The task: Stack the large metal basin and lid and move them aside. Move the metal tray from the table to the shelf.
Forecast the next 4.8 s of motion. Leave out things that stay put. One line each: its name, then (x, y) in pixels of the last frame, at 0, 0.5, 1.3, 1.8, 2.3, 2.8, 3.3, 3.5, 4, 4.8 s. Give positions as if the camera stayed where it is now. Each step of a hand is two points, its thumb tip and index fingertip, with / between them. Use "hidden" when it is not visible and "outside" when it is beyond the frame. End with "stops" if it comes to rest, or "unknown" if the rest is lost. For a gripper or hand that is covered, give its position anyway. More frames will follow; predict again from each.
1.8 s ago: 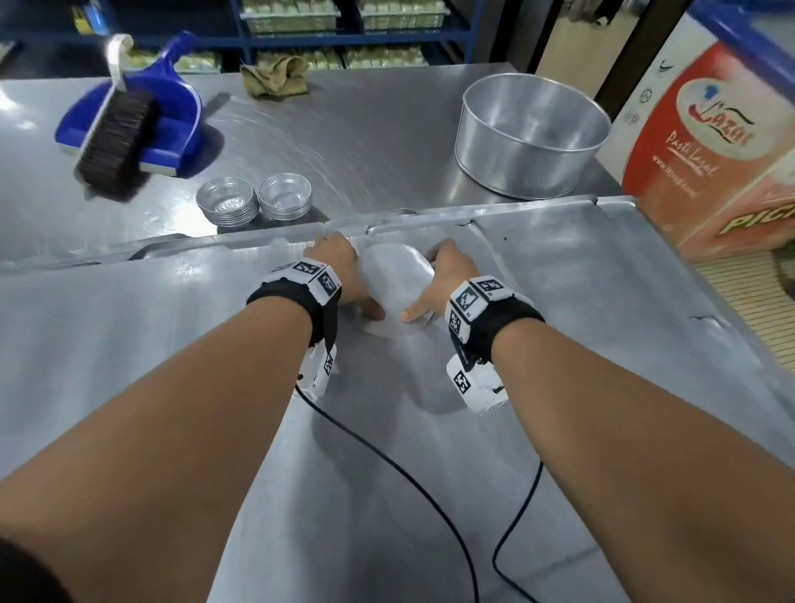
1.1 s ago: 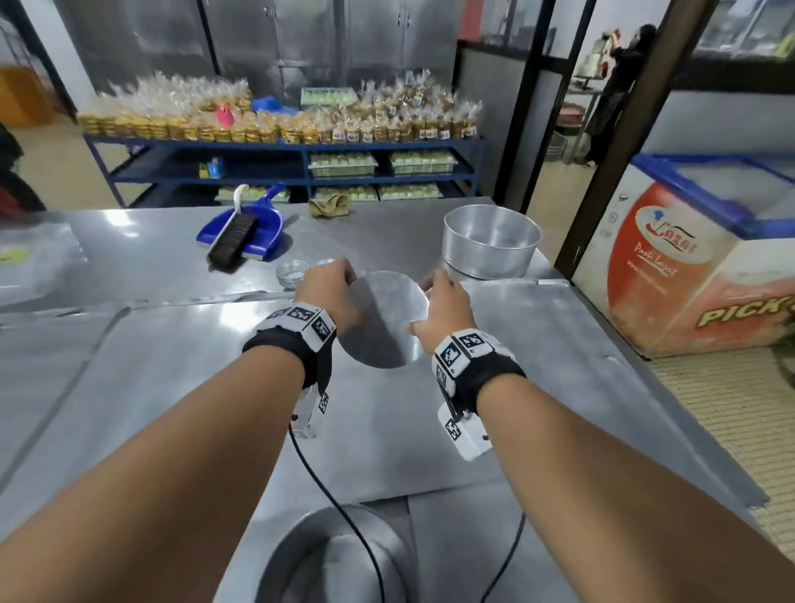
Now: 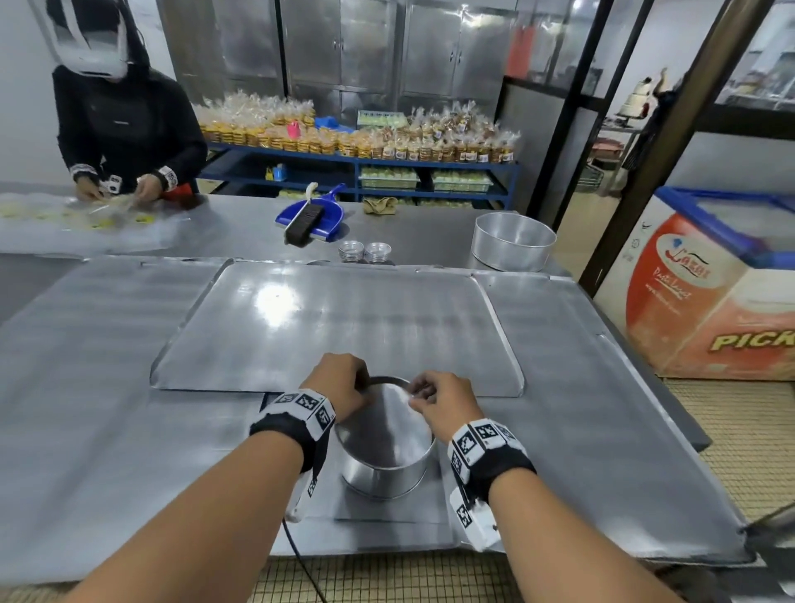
round flat metal lid: (385, 426) (382, 446) (399, 362) (423, 279) (439, 238) (438, 235) (436, 247) (435, 244) hidden hidden
round metal basin: (385, 441) (391, 441) (414, 364) (423, 298) (436, 251) (437, 237) (436, 245) stops
shiny flat metal tray: (342, 326) (342, 326) (342, 326) (342, 326) (342, 326) (342, 326) (342, 326) (342, 326) (339, 309) (339, 328)
left hand: (368, 392)/(368, 388) (354, 394)/(366, 382) (364, 339)/(361, 347) (386, 283)/(387, 277) (414, 254)/(417, 245) (421, 241)/(418, 239) (421, 237)/(415, 237) (421, 242)/(415, 248) (395, 301)/(389, 303) (352, 397)/(349, 379)
right hand: (413, 402)/(408, 396) (418, 415)/(416, 388) (453, 357)/(447, 345) (447, 299)/(445, 279) (455, 260)/(460, 245) (454, 244)/(457, 236) (456, 237)/(461, 238) (450, 241)/(456, 247) (482, 320)/(489, 319) (500, 405)/(505, 402)

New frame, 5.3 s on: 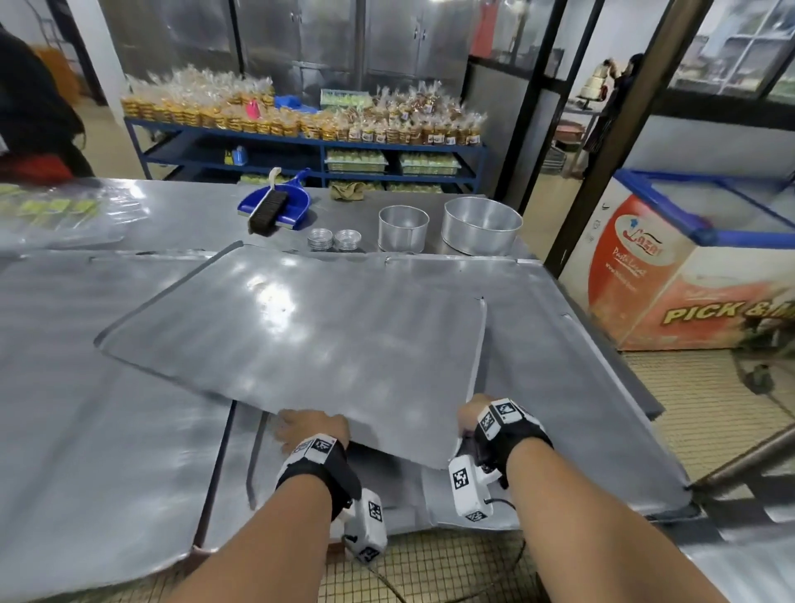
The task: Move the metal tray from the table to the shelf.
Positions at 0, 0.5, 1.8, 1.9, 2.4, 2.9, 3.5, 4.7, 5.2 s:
shiny flat metal tray: (317, 342) (315, 375) (181, 455) (171, 455) (156, 437) (144, 411) (138, 392) (136, 387) (112, 398)
left hand: (335, 428)/(297, 419) (366, 536)/(336, 511) outside outside outside outside outside outside outside
right hand: (462, 429)/(465, 420) (453, 483)/(459, 480) (290, 508)/(358, 471) (273, 513)/(351, 475) (216, 534)/(295, 499) (147, 520)/(226, 506) (132, 478)/(190, 481) (116, 466)/(186, 464) (113, 463)/(168, 481)

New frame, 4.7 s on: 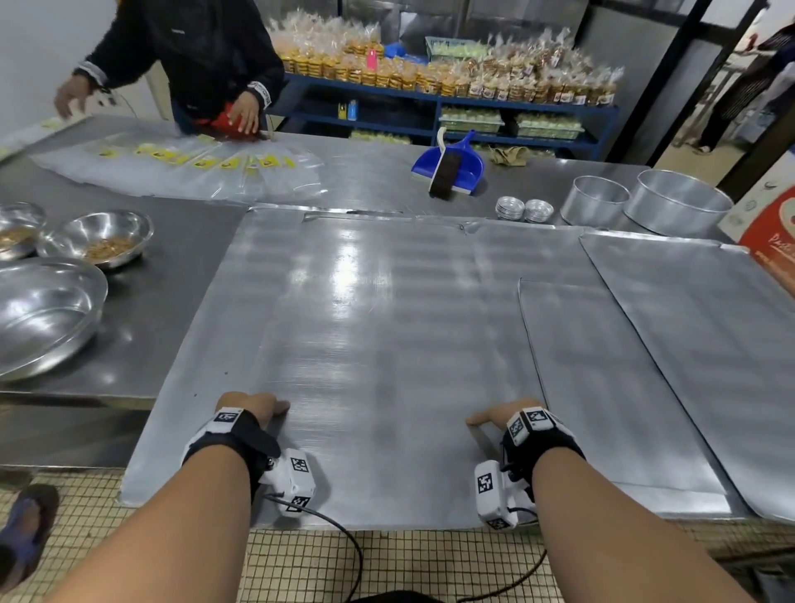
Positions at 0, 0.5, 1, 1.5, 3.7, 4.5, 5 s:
shiny flat metal tray: (388, 342) (363, 355) (380, 380) (643, 553) outside outside outside
left hand: (287, 407)/(259, 415) (266, 411)/(236, 418) (271, 402)/(248, 398) (439, 462)/(405, 434) outside outside outside
right hand: (462, 419)/(500, 424) (465, 416)/(495, 438) (483, 479)/(521, 497) outside outside outside outside

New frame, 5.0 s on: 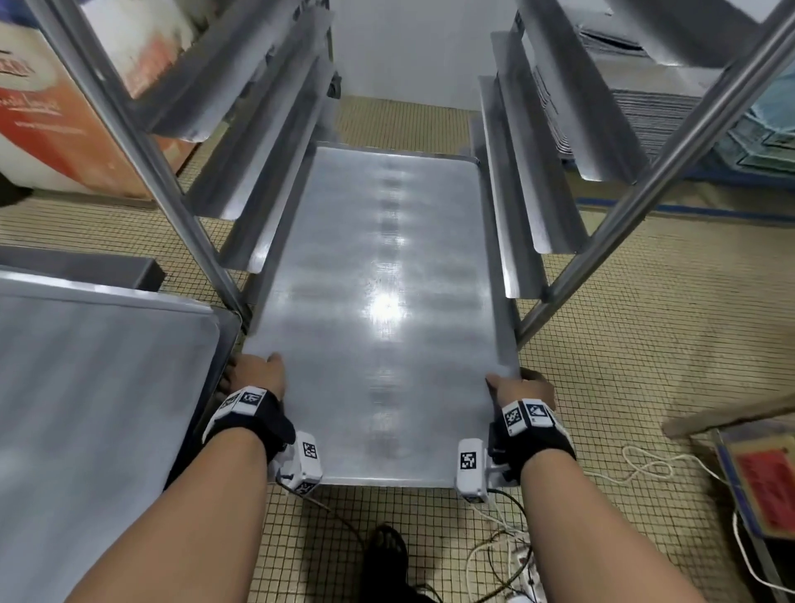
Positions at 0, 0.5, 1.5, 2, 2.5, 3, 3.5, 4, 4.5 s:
shiny flat metal tray: (390, 296) (385, 295) (373, 289) (384, 225) (391, 190) (389, 185) (378, 210) stops
dull flat metal tray: (81, 429) (81, 429) (81, 429) (81, 429) (81, 429) (81, 429) (81, 429) outside (16, 519)
left hand: (273, 357)/(238, 365) (312, 377)/(265, 350) (278, 446)/(318, 385) (298, 380)/(324, 317) (301, 336)/(331, 283) (310, 307)/(327, 283) (199, 398)/(208, 379) (60, 602)/outside outside
right hand: (489, 377)/(502, 376) (465, 392)/(497, 377) (457, 446)/(440, 397) (452, 380)/(437, 326) (454, 339)/(438, 290) (456, 326)/(437, 284) (367, 350)/(366, 345) (146, 411)/(167, 376) (120, 397)/(157, 330)

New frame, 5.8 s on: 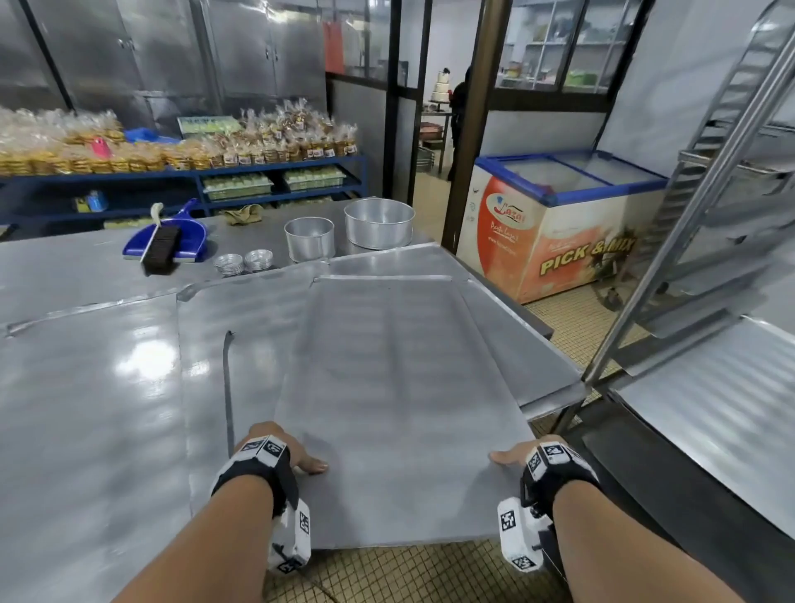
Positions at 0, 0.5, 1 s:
dull flat metal tray: (395, 392) (393, 422) (381, 449)
left hand: (333, 469)/(286, 461) (294, 512)/(248, 501) (237, 512)/(214, 488)
right hand: (500, 435)/(536, 442) (490, 533)/(536, 539) outside

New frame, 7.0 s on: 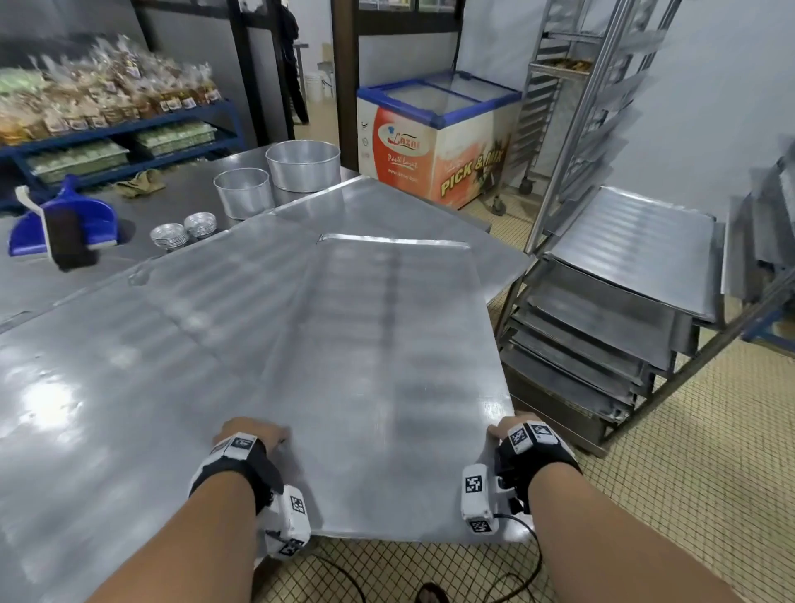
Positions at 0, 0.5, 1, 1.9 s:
dull flat metal tray: (388, 367) (395, 363) (405, 382) (584, 403)
left hand: (290, 437)/(275, 448) (314, 430)/(285, 432) (293, 425)/(273, 442) (446, 399)/(429, 403)
right hand: (485, 419)/(495, 422) (492, 427)/(503, 415) (538, 441)/(548, 453) (745, 560)/(761, 579)

